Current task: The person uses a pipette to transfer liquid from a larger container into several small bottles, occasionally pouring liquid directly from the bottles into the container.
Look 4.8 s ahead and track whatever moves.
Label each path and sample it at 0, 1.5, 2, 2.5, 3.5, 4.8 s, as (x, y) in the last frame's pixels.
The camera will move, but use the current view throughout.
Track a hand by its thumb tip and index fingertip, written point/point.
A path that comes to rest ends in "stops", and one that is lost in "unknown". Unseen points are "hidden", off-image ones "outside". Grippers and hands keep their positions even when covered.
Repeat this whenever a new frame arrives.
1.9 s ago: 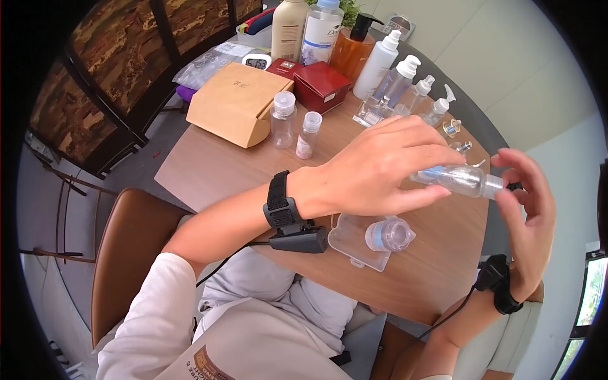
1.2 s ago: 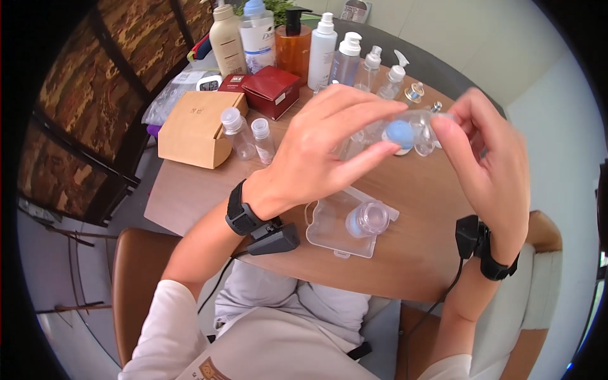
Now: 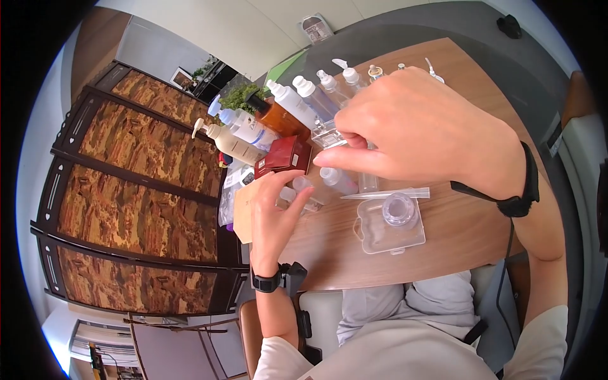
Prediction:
small clear bottle: (308, 195) (329, 194) stops
tall clear open bottle: (368, 180) (368, 180) (362, 173) (348, 138) (398, 173) (408, 199)
left hand: (309, 189)/(301, 172) (293, 230)/(281, 220) (286, 236)/(275, 228) (309, 235)/(300, 227) (267, 201)/(262, 190) (257, 191)/(247, 190)
right hand: (339, 161)/(384, 142) (345, 154)/(395, 164) (344, 159)/(381, 164) (346, 125)/(363, 117) (409, 188)/(403, 134) (432, 206)/(405, 181)

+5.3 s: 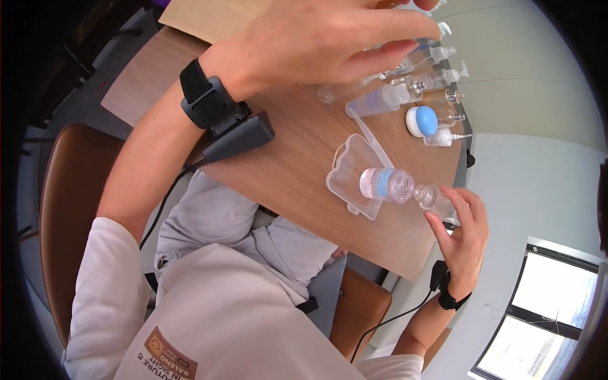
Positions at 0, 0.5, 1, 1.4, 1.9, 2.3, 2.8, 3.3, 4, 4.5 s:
tall clear open bottle: (441, 204) (442, 202) (443, 200) (439, 196) (438, 192) (440, 191) (443, 191) (465, 158) (407, 125) (410, 127)
left hand: (395, 25)/(416, 23) (400, 24)/(415, 21) (401, 23)/(413, 22) (401, 26)/(413, 23) (401, 27)/(417, 22) (401, 29)/(415, 22) (403, 26)/(416, 20) (402, 37)/(419, 30) (392, 39)/(434, 41) (398, 39)/(439, 44)
right hand: (432, 215)/(448, 189) (438, 214)/(451, 189) (446, 211)/(452, 186) (447, 209)/(444, 183) (456, 206)/(441, 178) (454, 206)/(439, 176) (454, 203)/(456, 177) (475, 156)/(484, 137) (414, 133)/(426, 113) (417, 142)/(428, 118)

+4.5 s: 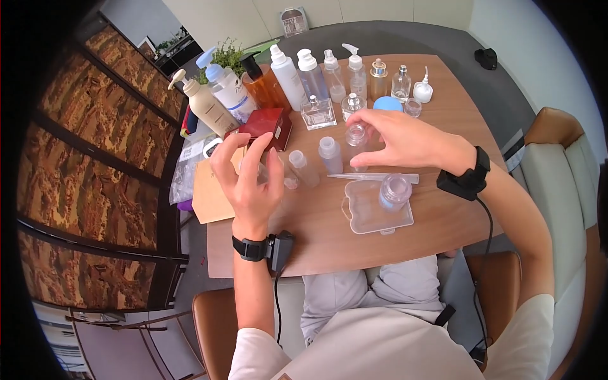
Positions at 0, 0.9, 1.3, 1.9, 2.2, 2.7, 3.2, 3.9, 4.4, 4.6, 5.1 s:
frosted lavender bottle: (331, 157) (328, 135) (314, 180) (319, 182) (324, 178) (318, 175) (316, 176) (314, 186) (314, 184) (325, 186) (344, 179)
translucent flip cap of the frosted bottle: (327, 144) (325, 119) (306, 162) (316, 180) (319, 173) (320, 168) (318, 168) (454, 76) (442, 89) stops
left hand: (267, 150)/(269, 133) (285, 159)/(264, 140) (338, 202)/(297, 156) (331, 190)/(311, 164) (332, 194)/(313, 166) (333, 189)/(312, 163) (332, 187)/(310, 164) (337, 191)/(313, 164) (353, 191)/(325, 152) (359, 189)/(350, 155) (362, 188)/(381, 160)
right hand: (358, 161)/(359, 127) (329, 126)/(335, 109) (312, 165)/(335, 141) (332, 185)/(333, 161) (334, 177)/(328, 151) (340, 175)/(338, 156) (336, 175)/(330, 157) (455, 64)/(454, 85) (446, 80)/(441, 96) (446, 80)/(439, 96) (444, 79)/(434, 93)

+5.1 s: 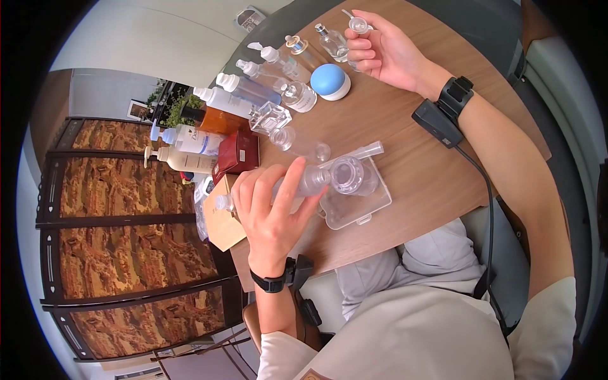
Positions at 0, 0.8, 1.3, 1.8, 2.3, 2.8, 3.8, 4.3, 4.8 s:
frosted lavender bottle: (301, 181) (299, 178) (290, 174) (296, 171) (297, 171) (297, 172) (306, 175) (288, 187) (284, 197)
translucent flip cap of the frosted bottle: (358, 26) (356, 26) (356, 26) (355, 28) (355, 28) (355, 28) (355, 29) (354, 29) (341, 32)
left hand: (313, 188)/(302, 161) (299, 184)/(312, 157) (298, 177)/(320, 157) (306, 177)/(331, 160) (307, 175)/(330, 160) (307, 176)/(330, 161) (305, 180)/(315, 157) (310, 199)/(281, 163) (300, 201)/(264, 171)
right hand: (355, 13)/(353, 36) (354, 15)/(353, 38) (353, 14)/(353, 38) (354, 10)/(368, 35) (355, 11)/(368, 35) (355, 11)/(368, 35) (354, 12)/(367, 36) (351, 13)/(367, 36) (349, 18)/(352, 42)

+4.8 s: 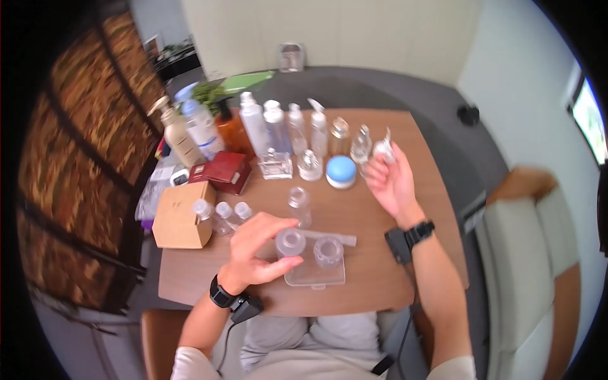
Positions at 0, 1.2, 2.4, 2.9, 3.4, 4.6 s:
translucent flip cap of the frosted bottle: (383, 150) (312, 229) (315, 230) (307, 232) stops
left hand: (298, 252)/(288, 217) (294, 255)/(281, 226) (299, 254)/(289, 225) (299, 250)/(289, 222) (303, 251)/(296, 222) (304, 249)/(300, 221)
right hand: (395, 145)/(385, 162) (315, 237)/(309, 220) (317, 237)/(315, 218) (312, 237)/(309, 218) (319, 234)/(315, 220) (316, 232)/(316, 224)

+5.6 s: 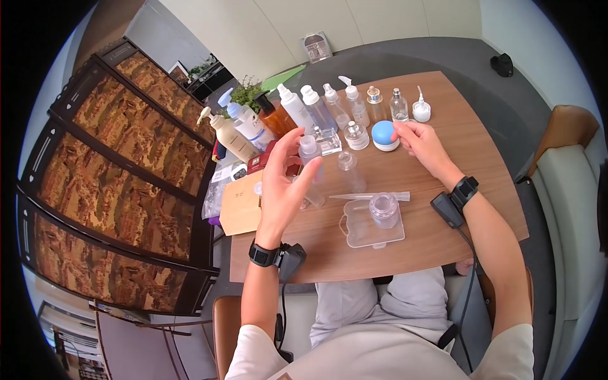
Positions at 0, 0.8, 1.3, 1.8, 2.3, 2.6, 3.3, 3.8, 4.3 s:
frosted lavender bottle: (311, 160) (325, 181) stops
translucent flip cap of the frosted bottle: (308, 143) (319, 171) stops
left hand: (320, 162)/(304, 134) (328, 185)/(325, 162) (327, 183)/(323, 158) (314, 165)/(312, 150) (341, 170)/(330, 143) (325, 158)/(311, 133) (322, 166)/(314, 147) stops

